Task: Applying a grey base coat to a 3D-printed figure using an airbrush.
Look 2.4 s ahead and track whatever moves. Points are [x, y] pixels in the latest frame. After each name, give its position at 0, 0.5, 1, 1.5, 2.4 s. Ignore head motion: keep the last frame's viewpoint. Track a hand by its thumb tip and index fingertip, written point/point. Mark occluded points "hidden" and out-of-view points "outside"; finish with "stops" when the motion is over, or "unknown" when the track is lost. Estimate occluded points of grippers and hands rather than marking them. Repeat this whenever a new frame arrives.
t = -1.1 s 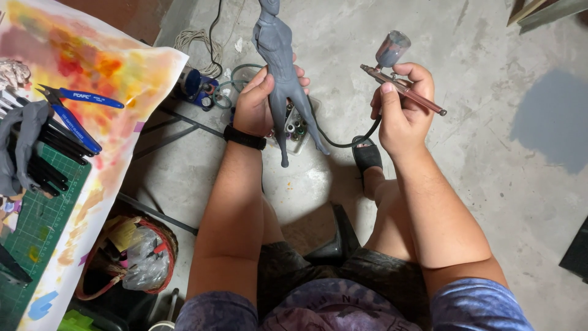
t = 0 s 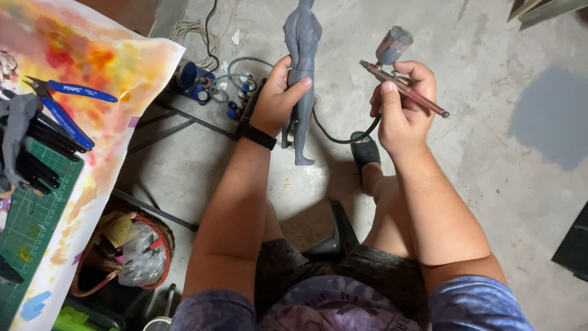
grey 3D-printed figure: [302, 72] [311, 80] [316, 76] stops
red airbrush with paint cup: [398, 83] [378, 94] [374, 92] [365, 102] [368, 99]
left hand: [308, 80]/[308, 63] [326, 94]/[309, 76] [318, 92]/[317, 77] [320, 91]/[318, 75] [320, 95]/[320, 81]
right hand: [389, 83]/[398, 71] [370, 94]/[379, 80] [365, 94]/[374, 82] [358, 101]/[367, 95] [359, 97]/[368, 91]

